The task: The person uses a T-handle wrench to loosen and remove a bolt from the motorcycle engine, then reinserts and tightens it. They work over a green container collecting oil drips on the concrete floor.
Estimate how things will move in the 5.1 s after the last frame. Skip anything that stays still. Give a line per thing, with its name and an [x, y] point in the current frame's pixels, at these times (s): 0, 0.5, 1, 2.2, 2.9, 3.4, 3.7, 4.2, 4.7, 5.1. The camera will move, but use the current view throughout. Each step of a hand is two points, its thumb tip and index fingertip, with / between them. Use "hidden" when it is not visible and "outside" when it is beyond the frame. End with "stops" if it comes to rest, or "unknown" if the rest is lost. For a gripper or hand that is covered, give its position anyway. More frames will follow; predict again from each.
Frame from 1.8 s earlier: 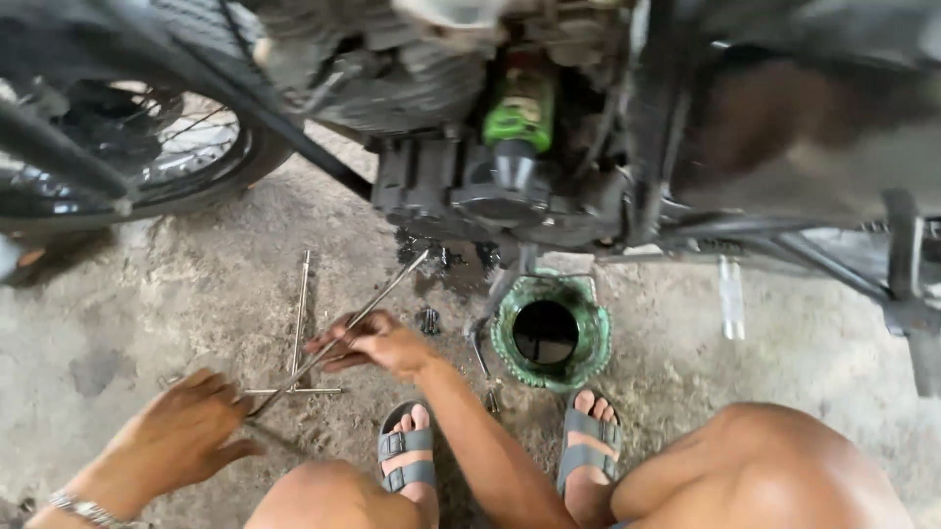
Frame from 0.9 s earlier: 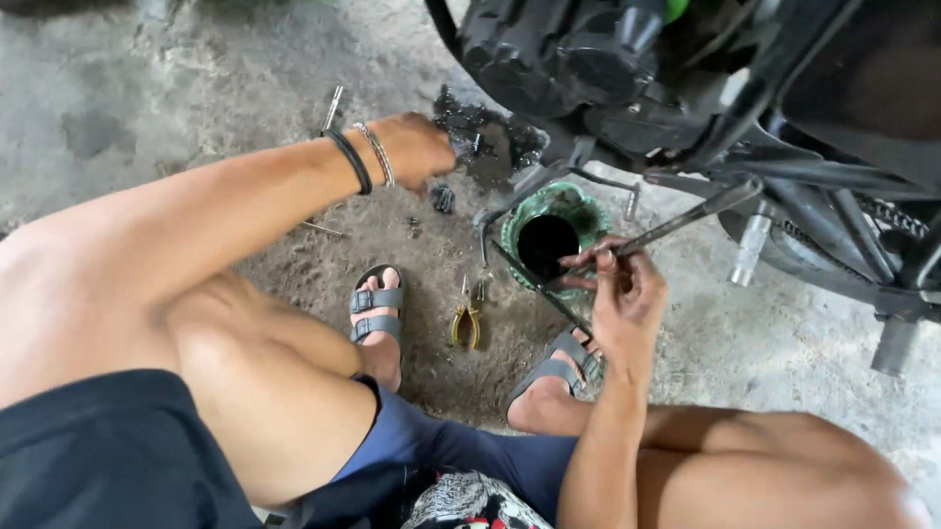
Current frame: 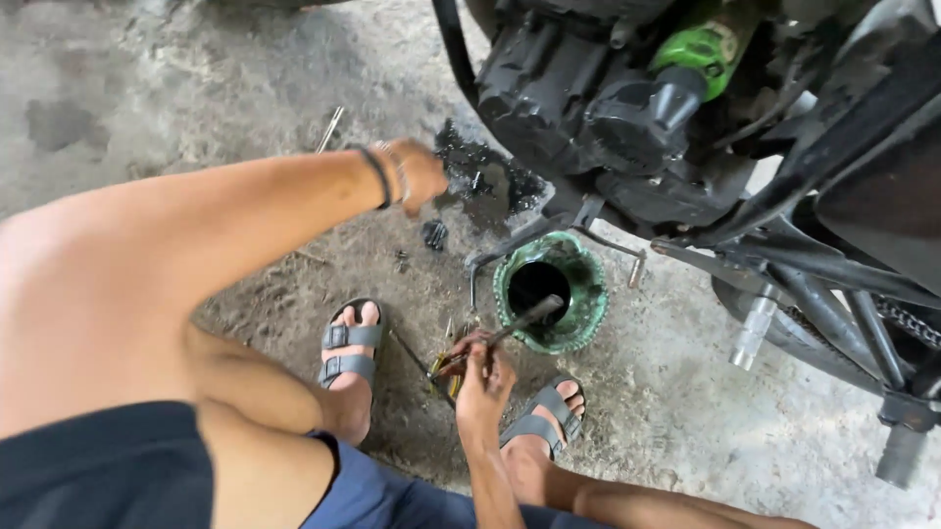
large steel T-handle socket wrench: [493, 338] [533, 347] [538, 348] [550, 359] [425, 366] [434, 363] [435, 362] [416, 390] [447, 365] [448, 363]
left hand: [417, 218]/[422, 193] [416, 219]/[410, 219] [425, 236]/[415, 238] [416, 246]/[399, 251] [432, 64]/[405, 34] [507, 78]/[495, 90] [396, 63]/[398, 62] unknown
right hand: [477, 343]/[463, 342] [530, 344]/[512, 342] [540, 351]/[518, 349] [539, 357]/[526, 361] [432, 377]/[423, 362] [430, 365]/[415, 366] [429, 364]/[415, 364] [433, 392]/[400, 384] [448, 373]/[426, 360] [445, 367]/[437, 355]

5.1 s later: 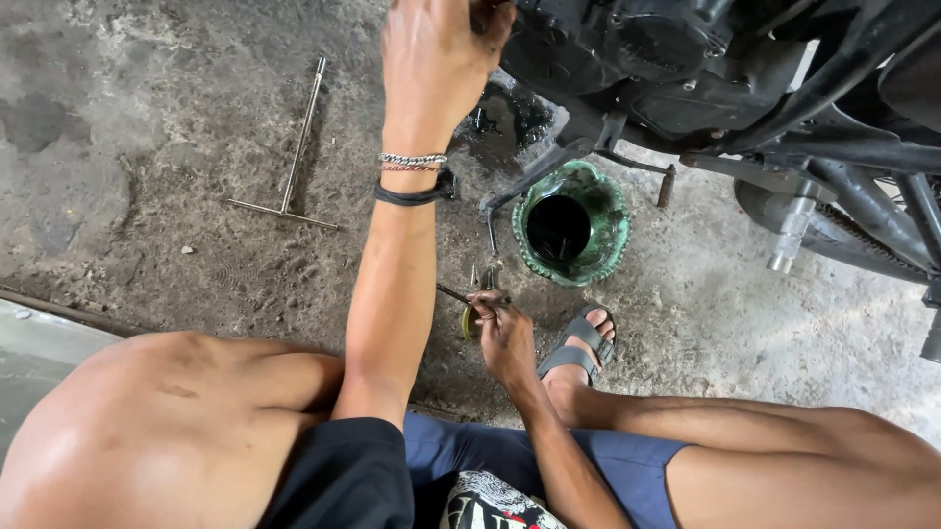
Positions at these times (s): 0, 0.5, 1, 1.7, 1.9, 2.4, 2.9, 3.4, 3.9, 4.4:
large steel T-handle socket wrench: [484, 304] [503, 301] [504, 304] [504, 300] [506, 300] [503, 299] [497, 295] [493, 295] [491, 294] [452, 331]
small dark bolt: hidden outside [519, 3] [520, 2] [525, 2] [531, 0] outside outside outside hidden
left hand: outside [495, 7]/outside [516, 29]/[503, 4] [527, 36]/[508, 33] [532, 36]/[513, 45] [543, 41]/outside [542, 43]/outside [540, 34]/outside [537, 35]/outside [538, 31]/[500, 19]
right hand: [482, 308]/[472, 298] [494, 301]/[481, 296] [492, 303]/[478, 298] [487, 304]/[475, 302] [489, 304]/[478, 299] [488, 305]/[483, 297] [484, 298]/[479, 292] [480, 298]/[475, 291] [479, 297]/[471, 294] [460, 333]/[437, 321]

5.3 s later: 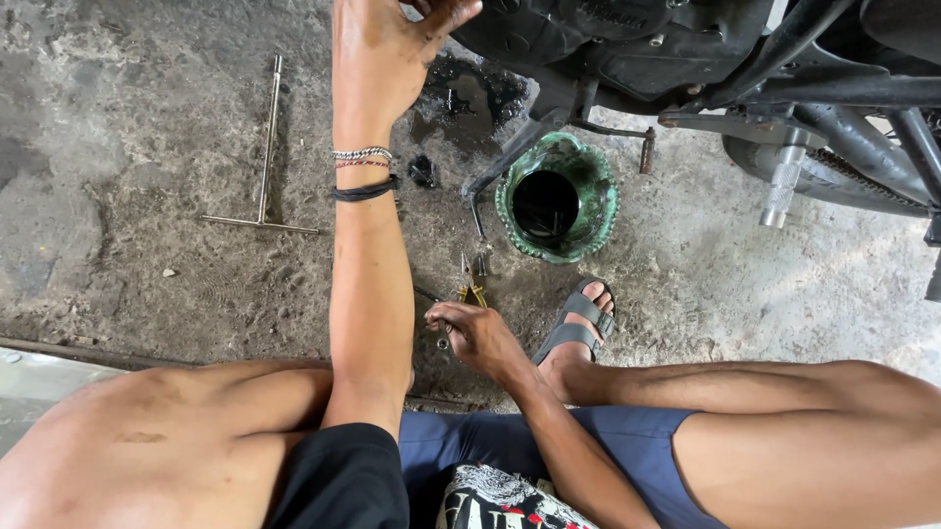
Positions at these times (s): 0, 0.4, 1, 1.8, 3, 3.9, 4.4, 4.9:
large steel T-handle socket wrench: [444, 326] [444, 325] [445, 326] [445, 325] [452, 315] [455, 310] [455, 309] [443, 220]
left hand: [476, 4]/[437, 8] outside outside outside outside [501, 57]/outside [511, 50]/outside outside
right hand: [451, 326]/[428, 319] [453, 326]/[428, 316] [465, 329]/[427, 316] [464, 332]/[426, 316] [464, 326]/[432, 311] [446, 311]/[432, 308] [446, 312]/[432, 306] [454, 208]/[429, 207]

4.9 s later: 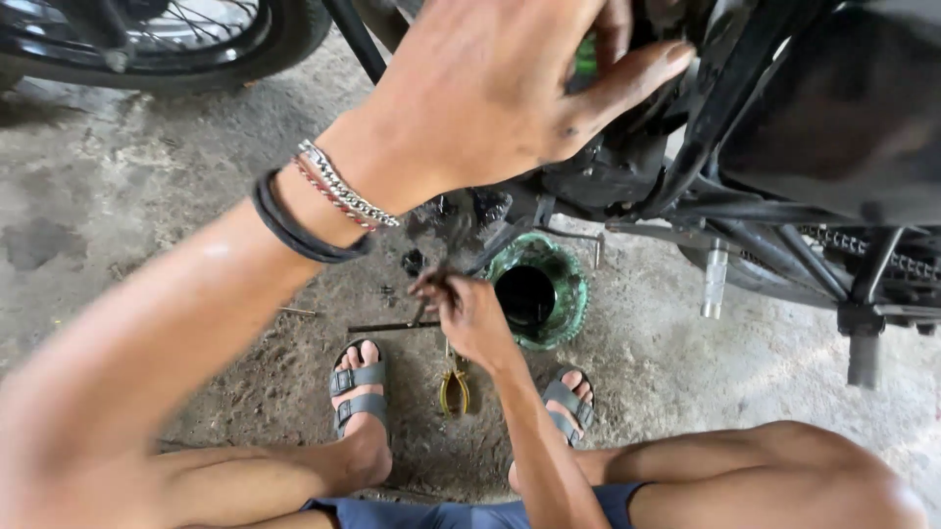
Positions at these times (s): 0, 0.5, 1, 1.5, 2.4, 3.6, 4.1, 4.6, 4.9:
large steel T-handle socket wrench: [426, 301] [430, 227] [427, 253] [432, 254] [423, 247] [421, 245] [418, 239] stops
left hand: [658, 71]/[598, 46] [394, 252]/[389, 274] [396, 336]/[419, 340] [400, 353]/[409, 366] [405, 367]/[400, 378] [403, 351]/[396, 360] [399, 323]/[397, 320] [402, 326]/[408, 338] [404, 323]/[406, 328]
right hand: [436, 291]/[415, 289] [423, 232]/[417, 229] [432, 252]/[422, 250] [436, 250]/[424, 246] [431, 240]/[425, 238] [430, 231]/[422, 231] [416, 237]/[404, 233] [411, 238]/[406, 240] [416, 230]/[409, 238]

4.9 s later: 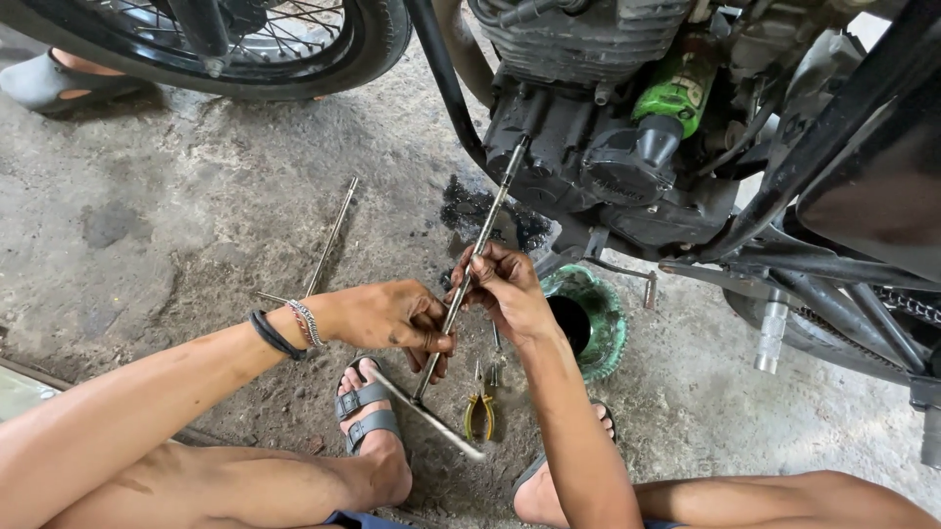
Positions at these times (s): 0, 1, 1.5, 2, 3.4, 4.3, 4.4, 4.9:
large steel T-handle socket wrench: [472, 264] [476, 273] [475, 272] [476, 274] [482, 280] [490, 282] [490, 281] [478, 276]
left hand: [456, 347]/[454, 352] [460, 353]/[463, 353] [450, 349]/[444, 352] [461, 355]/[462, 360] [467, 355]/[460, 353] [484, 350]/[490, 348] [482, 348]/[487, 347] [462, 349]/[461, 346]
right hand: [473, 256]/[464, 263] [458, 272]/[472, 285] [479, 266]/[454, 260] [479, 265]/[455, 257] [484, 262]/[462, 252] [505, 249]/[463, 227] [503, 250]/[466, 236] [493, 259]/[471, 226]

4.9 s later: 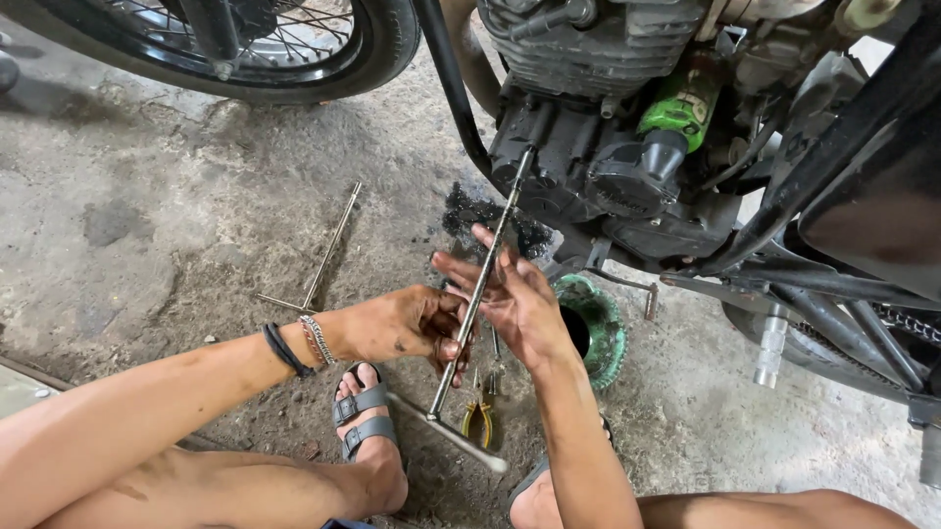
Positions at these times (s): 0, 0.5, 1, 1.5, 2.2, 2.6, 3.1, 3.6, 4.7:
left hand: [466, 351]/[464, 348] [464, 351]/[468, 349] [460, 359]/[466, 356] [464, 366]/[469, 361] [446, 360]/[447, 355] [452, 367]/[457, 362] [451, 362]/[462, 362] [449, 374]/[458, 363] [458, 373]/[461, 367]
right hand: [498, 263]/[476, 229] [490, 271]/[477, 229] [483, 273]/[470, 229] [483, 270]/[468, 229] [480, 274]/[470, 233] [484, 263]/[470, 224] [485, 269]/[484, 230] [480, 266]/[482, 226] [485, 270]/[465, 271]

